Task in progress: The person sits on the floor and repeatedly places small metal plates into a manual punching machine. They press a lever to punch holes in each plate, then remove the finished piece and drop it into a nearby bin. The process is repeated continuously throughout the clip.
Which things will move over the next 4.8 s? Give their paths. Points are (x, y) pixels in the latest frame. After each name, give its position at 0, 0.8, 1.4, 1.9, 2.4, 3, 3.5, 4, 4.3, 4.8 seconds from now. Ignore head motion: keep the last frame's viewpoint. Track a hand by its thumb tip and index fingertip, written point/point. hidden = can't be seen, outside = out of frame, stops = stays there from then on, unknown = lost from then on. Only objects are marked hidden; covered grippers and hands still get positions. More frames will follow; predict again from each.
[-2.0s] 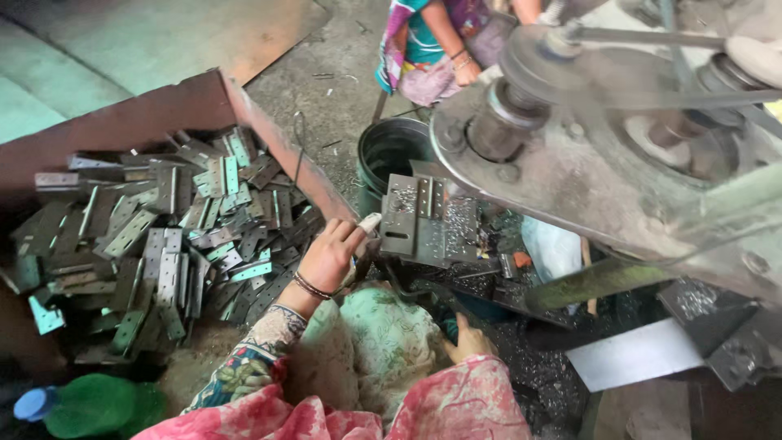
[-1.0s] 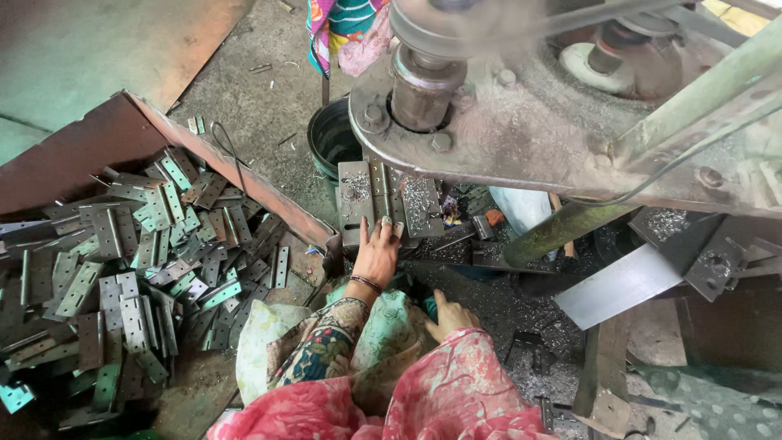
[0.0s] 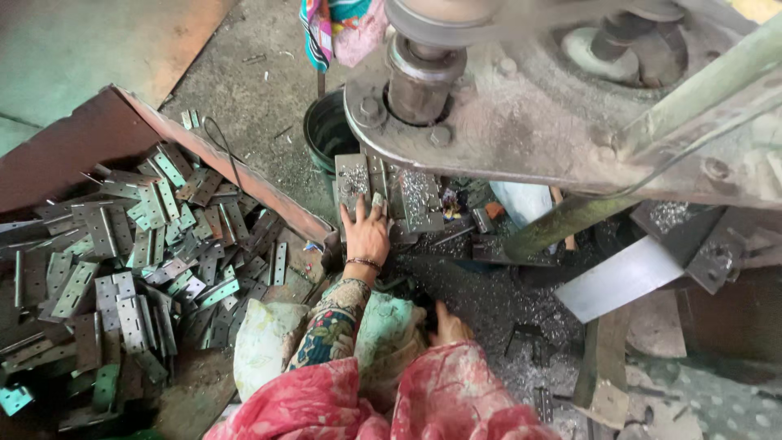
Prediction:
steel hinge with holes: (386, 197) (387, 185) (386, 179) (387, 176) (395, 230) (421, 251) (397, 239) (389, 222) (389, 219) (389, 204)
machine lever with teal grip: (426, 314) (431, 305) (432, 312) (430, 320) (431, 309) (419, 297) (419, 297) (419, 297) (427, 326) (430, 325)
left hand: (385, 225)/(383, 208) (381, 216)/(382, 204) (383, 207)/(382, 194) (386, 200)/(384, 185) (389, 262)/(386, 245) (396, 261)/(395, 248) (379, 252)/(376, 236) (392, 250)/(385, 244) (395, 244)/(387, 234) (387, 229)/(386, 221)
right hand: (430, 336)/(439, 300) (433, 328)/(444, 294) (431, 334)/(443, 301) (430, 339)/(441, 308) (432, 328)/(444, 300) (432, 272)/(442, 254) (416, 261)/(410, 237) (420, 311)/(425, 276) (423, 342)/(437, 310) (430, 342)/(440, 308)

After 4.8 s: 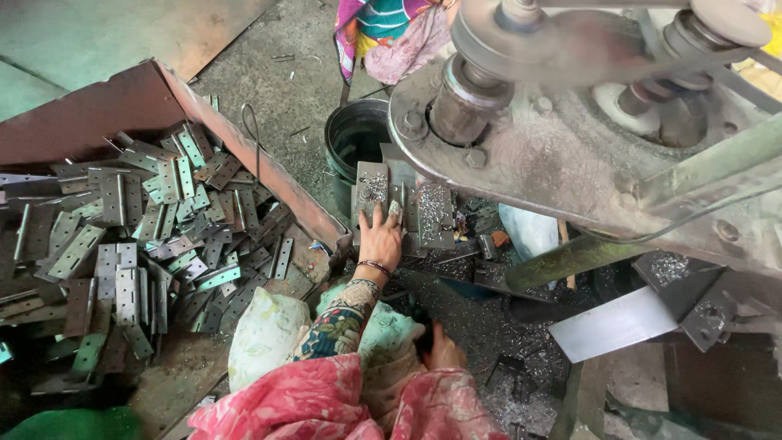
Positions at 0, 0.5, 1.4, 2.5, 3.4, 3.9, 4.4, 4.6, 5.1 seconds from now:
steel hinge with holes: (403, 209) (404, 199) (405, 195) (402, 185) (402, 185) (402, 185) (402, 185) (402, 185) (410, 187)
steel hinge with holes: hidden hidden hidden (283, 252) (282, 225) (273, 237) (397, 220) (399, 226) (409, 218)
machine lever with teal grip: (424, 332) (426, 338) (429, 330) (444, 314) (449, 321) (443, 322) (433, 311) stops
left hand: (399, 232)/(397, 224) (400, 226)/(396, 216) (402, 236)/(397, 230) (272, 267)/(270, 261) (304, 253)/(299, 240) (272, 259)/(255, 235) (401, 256)/(403, 235) (403, 271)/(412, 247) (405, 255)/(412, 245)
right hand: (422, 348)/(436, 317) (423, 351)/(439, 323) (427, 343)/(441, 314) (434, 326)/(450, 294) (439, 333)/(455, 301) (435, 336)/(450, 304) (422, 326)/(441, 296) (426, 328)/(441, 299) (431, 332)/(445, 305)

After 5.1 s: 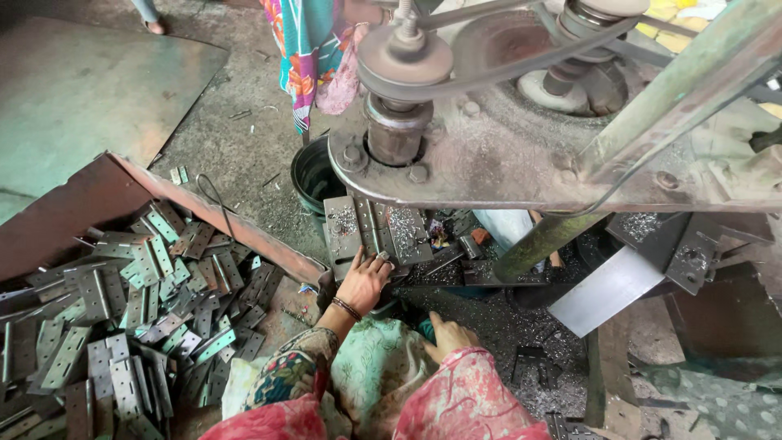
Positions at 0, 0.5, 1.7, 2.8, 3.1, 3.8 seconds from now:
steel hinge with holes: (371, 213) (360, 205) (358, 187) hidden hidden hidden
steel hinge with holes: (379, 242) (369, 234) (371, 220) (368, 207) (375, 246) (395, 264)
machine lever with teal grip: (426, 329) (426, 336) (438, 340) (435, 340) (434, 334) (428, 325)
left hand: (384, 279)/(389, 267) (379, 270)/(382, 260) (378, 249)/(371, 238) (374, 241)/(368, 230) (379, 278)/(373, 270) (366, 274)/(366, 260)
right hand: (429, 346)/(437, 316) (427, 355)/(434, 319) (439, 363)/(446, 329) (435, 357)/(442, 328) (435, 352)/(440, 324) (421, 307)/(431, 282)

